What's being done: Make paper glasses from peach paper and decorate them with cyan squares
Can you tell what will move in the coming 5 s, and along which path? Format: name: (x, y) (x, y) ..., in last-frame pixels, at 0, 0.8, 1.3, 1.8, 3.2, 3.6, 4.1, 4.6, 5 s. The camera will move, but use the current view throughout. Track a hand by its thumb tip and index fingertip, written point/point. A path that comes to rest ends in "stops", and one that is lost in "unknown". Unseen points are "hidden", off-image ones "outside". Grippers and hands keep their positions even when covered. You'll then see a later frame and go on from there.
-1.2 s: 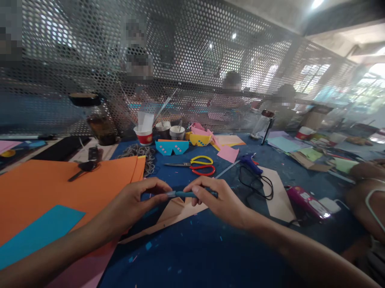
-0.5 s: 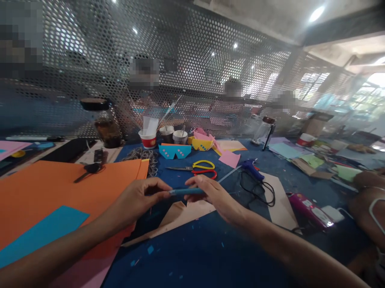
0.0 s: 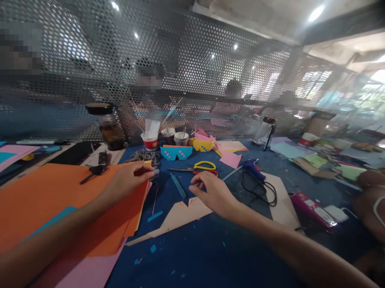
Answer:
teal pen: (179, 188) (176, 180) (178, 182) (177, 184) (154, 160) stops
peach paper glasses: (186, 214) (186, 214) (186, 214) (186, 214) (189, 212) (188, 213) (189, 215) (190, 218) (198, 203)
small clear pen cap: (155, 172) (160, 174) (162, 180) (164, 184) hidden hidden hidden hidden hidden
left hand: (156, 171)/(154, 172) (160, 173)/(161, 174) (163, 179)/(162, 179) (166, 183)/(163, 183) (169, 202)/(169, 203) (169, 202)/(170, 204) (170, 203)/(173, 206) (169, 197)/(171, 201) (158, 175)/(161, 176)
right hand: (190, 186)/(191, 184) (180, 185)/(181, 185) (181, 185)/(181, 182) (182, 184)/(182, 185) (200, 194)/(196, 195) (194, 199)/(195, 199) (195, 202)/(197, 202) (196, 203)/(197, 203) (207, 194)/(207, 194)

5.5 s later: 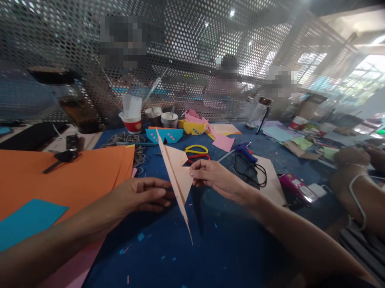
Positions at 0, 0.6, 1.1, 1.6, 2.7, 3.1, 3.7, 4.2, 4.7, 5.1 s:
peach paper glasses: (178, 176) (164, 178) (166, 183) (168, 185) (167, 186) stops
left hand: (169, 190)/(171, 189) (165, 186)/(157, 195) (170, 195)/(160, 202) (154, 211)/(169, 209) (145, 220)/(170, 209) (143, 224)/(171, 208) (152, 225)/(171, 208) (153, 226)/(171, 210) (151, 219)/(170, 210) (149, 223)/(169, 210)
right hand: (187, 174)/(191, 174) (182, 195)/(176, 195) (176, 208)/(174, 211) (176, 210)/(175, 212) (175, 210)/(176, 209) (175, 209)/(173, 209) (172, 209)/(174, 209) (172, 207)/(176, 209) (174, 206)/(175, 208) (175, 206)/(176, 208)

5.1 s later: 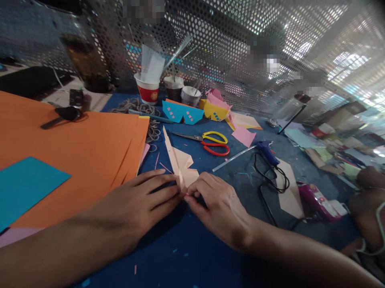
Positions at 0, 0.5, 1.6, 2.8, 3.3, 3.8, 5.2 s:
left hand: (161, 209)/(185, 200) (153, 209)/(183, 197) (149, 210)/(185, 194) (151, 212)/(187, 194) (151, 211)/(187, 192) (146, 209)/(185, 193) (147, 213)/(185, 197)
right hand: (189, 195)/(190, 198) (188, 195)/(190, 198) (188, 193)/(191, 196) (188, 192)/(194, 191) (189, 192)/(192, 188) (191, 192)/(192, 189) (192, 189)/(195, 186)

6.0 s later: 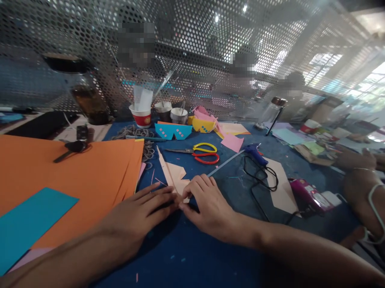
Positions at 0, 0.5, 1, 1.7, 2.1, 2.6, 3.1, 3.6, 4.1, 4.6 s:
peach paper glasses: (176, 179) (175, 181) (176, 181) (175, 181) (174, 180) (176, 183) (170, 187) (170, 209) (161, 216) (174, 181)
left hand: (148, 220)/(180, 206) (172, 206)/(178, 205) (167, 205)/(177, 204) (163, 198)/(168, 199) (164, 200)/(169, 201) (163, 189)/(161, 190) (164, 187)/(154, 181) (158, 200)/(158, 198) (153, 201)/(155, 196) unknown
right hand: (182, 201)/(185, 200) (190, 184)/(188, 182) (191, 176)/(183, 173) (184, 193)/(185, 195) (182, 203)/(181, 202) (181, 208)/(177, 210) (179, 225)/(172, 225) (194, 180)/(190, 176) (189, 199)/(188, 199) (201, 190)/(193, 189)

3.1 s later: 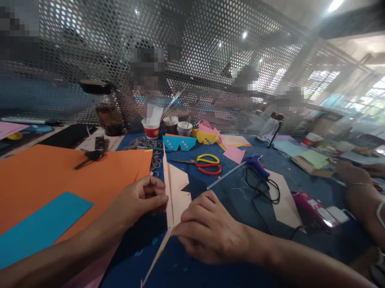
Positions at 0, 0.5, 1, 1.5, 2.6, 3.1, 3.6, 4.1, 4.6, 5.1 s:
peach paper glasses: (176, 194) (176, 216) (168, 221) (181, 188) (173, 191) stops
left hand: (171, 194)/(161, 189) (165, 206)/(165, 204) (161, 207)/(162, 202) unknown
right hand: (184, 231)/(177, 230) (198, 188)/(195, 185) (194, 206)/(192, 206) (205, 198)/(198, 196) (192, 212)/(191, 213) (194, 220)/(190, 220) (195, 226)/(193, 223) (195, 221)/(189, 221) (192, 227)/(189, 225) (193, 223)/(187, 224)

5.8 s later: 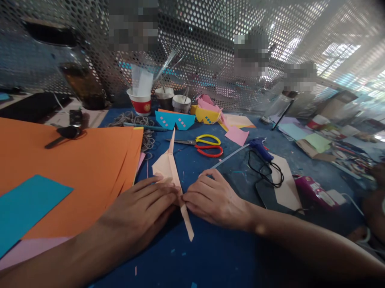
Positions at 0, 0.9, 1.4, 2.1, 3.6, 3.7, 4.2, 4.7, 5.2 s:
left hand: (172, 202)/(181, 196) (168, 203)/(184, 197) (167, 202)/(182, 198) (165, 202)/(180, 198) (170, 199)/(177, 202) (169, 200)/(177, 202) (165, 204)/(182, 198) (164, 206)/(183, 198) (165, 207)/(180, 200)
right hand: (186, 201)/(184, 198) (185, 199)/(185, 198) (182, 196)/(188, 198) (183, 190)/(188, 194) (186, 191)/(188, 194) (186, 190)/(188, 193) (184, 190)/(187, 192) (185, 191)/(188, 191) (186, 191)/(186, 189)

